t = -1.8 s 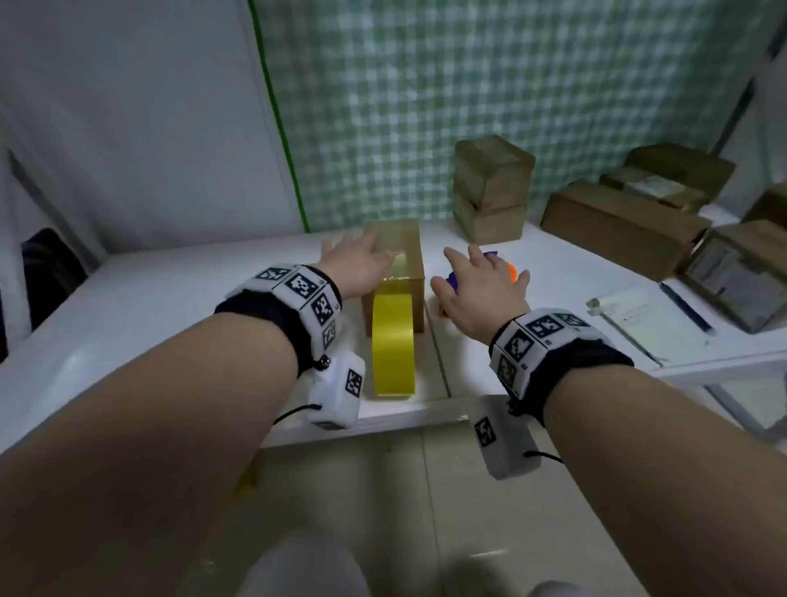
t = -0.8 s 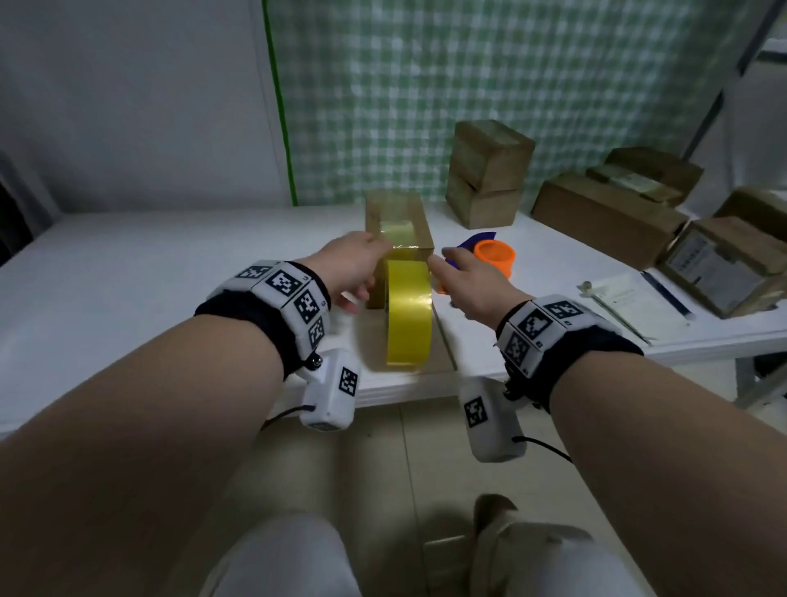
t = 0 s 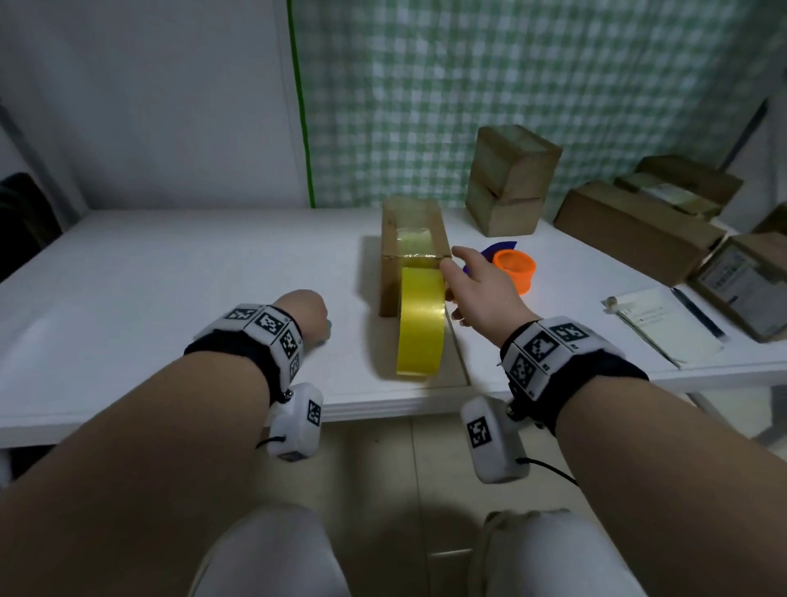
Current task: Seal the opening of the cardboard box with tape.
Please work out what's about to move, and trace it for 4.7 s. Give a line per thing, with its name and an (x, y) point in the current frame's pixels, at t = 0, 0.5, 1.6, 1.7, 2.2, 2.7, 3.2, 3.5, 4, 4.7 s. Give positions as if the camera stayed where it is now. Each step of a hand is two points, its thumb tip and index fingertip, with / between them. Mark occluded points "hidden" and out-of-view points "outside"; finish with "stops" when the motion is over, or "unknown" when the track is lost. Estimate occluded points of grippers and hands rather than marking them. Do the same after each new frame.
small taped cardboard box: (412, 249) (412, 249) (412, 249) (419, 269) (422, 272) (421, 272) (410, 280) (417, 277) stops
yellow tape roll: (421, 321) (421, 321) (380, 324) (365, 324) (341, 325) (329, 339) (335, 334) (333, 334) (327, 331) (326, 329)
small teal box cutter: hidden (341, 287) (456, 220) (426, 213) (395, 234) (395, 234) (406, 204) (384, 247) (379, 265) (374, 276)
left hand: (321, 329)/(309, 334) (343, 291)/(343, 276) (411, 275)/(404, 288) (396, 276)/(389, 289) (375, 276)/(368, 293) (367, 281)/(365, 299) (371, 281)/(370, 298) (370, 283)/(367, 299) stops
right hand: (442, 256)/(443, 251) (443, 230)/(445, 221) (452, 224)/(442, 186) (434, 230)/(406, 213) (369, 265)/(380, 249) (368, 270)/(380, 247) (414, 221)/(393, 202) (382, 247)/(382, 241) (374, 266)/(381, 266) (369, 276)/(377, 277)

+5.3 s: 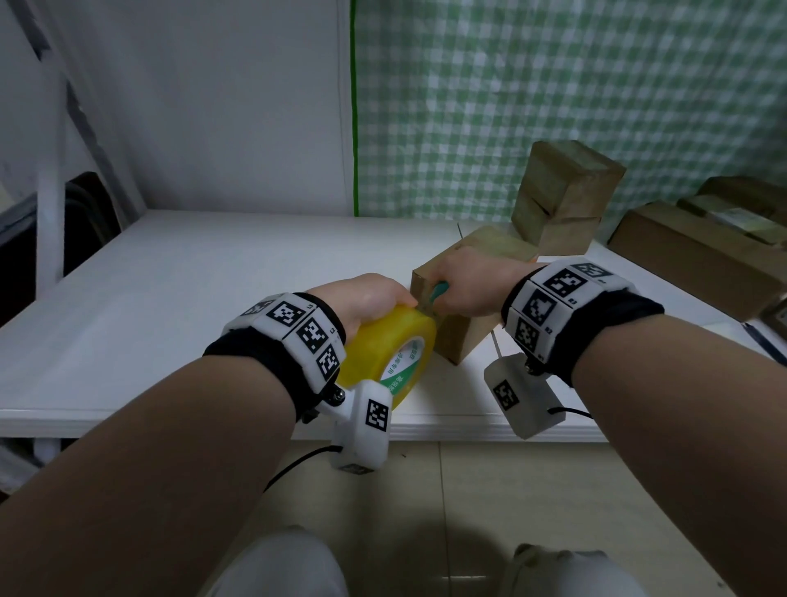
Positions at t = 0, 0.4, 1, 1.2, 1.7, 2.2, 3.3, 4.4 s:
small taped cardboard box: (469, 293) (469, 291) (463, 298) (458, 299) (463, 302) (478, 307) stops
yellow tape roll: (389, 353) (386, 353) (342, 345) (333, 351) (345, 350) stops
small teal box cutter: (438, 292) (443, 301) (449, 270) (477, 258) (474, 260) (473, 268) stops
left hand: (419, 301)/(414, 316) (419, 302)/(409, 317) (372, 324)/(363, 295) (380, 346)/(371, 312) (426, 294)/(453, 262) (484, 296)/(481, 290) (450, 339)/(470, 285) (446, 330)/(470, 281)
right hand: (430, 297)/(445, 305) (431, 314)/(447, 307) (451, 270)/(447, 271) (478, 256)/(463, 235) (498, 258)/(475, 240) (495, 276)/(506, 234) (472, 326)/(508, 264) (484, 335)/(507, 264)

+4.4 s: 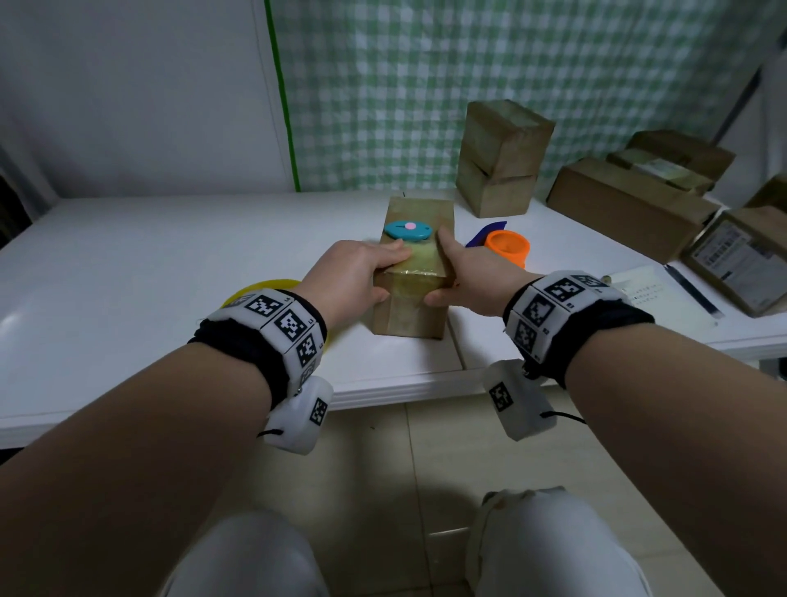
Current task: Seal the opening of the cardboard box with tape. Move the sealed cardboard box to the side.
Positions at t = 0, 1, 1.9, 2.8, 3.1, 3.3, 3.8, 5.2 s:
small taped cardboard box: (414, 267) (413, 264) (405, 207) (435, 183) (442, 185) stops
yellow tape roll: (271, 315) (271, 315) (271, 315) (271, 315) (271, 315) (287, 330) (305, 294) (381, 321)
small teal box cutter: (408, 230) (407, 225) (350, 178) (388, 185) (393, 212) (411, 265) (422, 319) (422, 319)
left hand: (386, 294)/(407, 243) (385, 227)/(396, 228) (364, 181)/(353, 169) (393, 188)/(391, 180) (383, 225)/(368, 209) (343, 292)/(312, 266) (333, 276)/(311, 220) (386, 299)/(378, 249)
right hand: (424, 295)/(443, 223) (439, 256)/(454, 239) (399, 214)/(431, 184) (408, 162)/(415, 171) (393, 207)/(399, 214) (413, 255)/(412, 251) (390, 265)/(391, 262) (388, 278)/(384, 261)

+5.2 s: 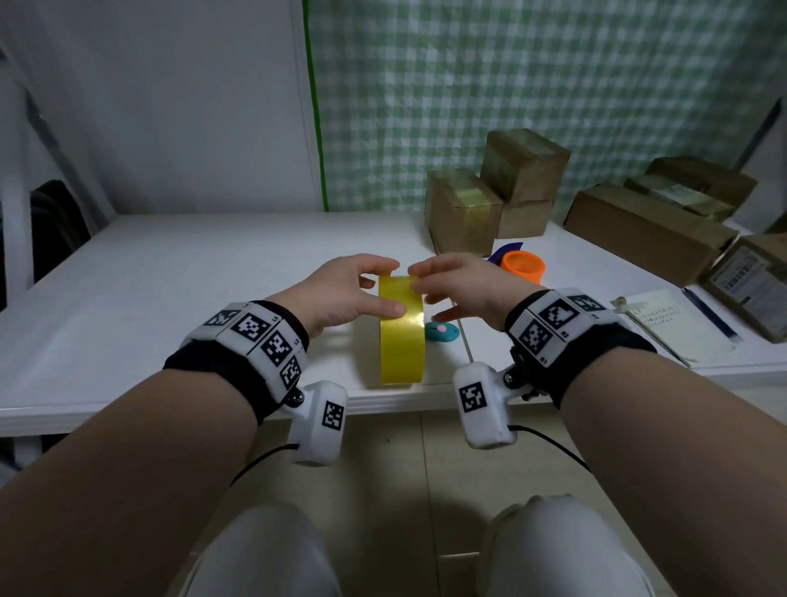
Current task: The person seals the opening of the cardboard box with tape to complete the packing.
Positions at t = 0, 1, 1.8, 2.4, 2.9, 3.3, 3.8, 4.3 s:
left hand: (406, 310)/(400, 265) (407, 317)/(397, 271) (405, 301)/(397, 276) (393, 268)/(395, 269) (384, 273)/(395, 267) (397, 275)/(400, 267) (394, 268)/(390, 275) (392, 282)/(394, 296)
right hand: (408, 292)/(405, 276) (411, 264)/(410, 277) (409, 255)/(411, 257) (413, 271)/(414, 254) (415, 270)/(404, 259) (408, 268)/(403, 272) (401, 262)/(406, 268) (410, 285)/(411, 302)

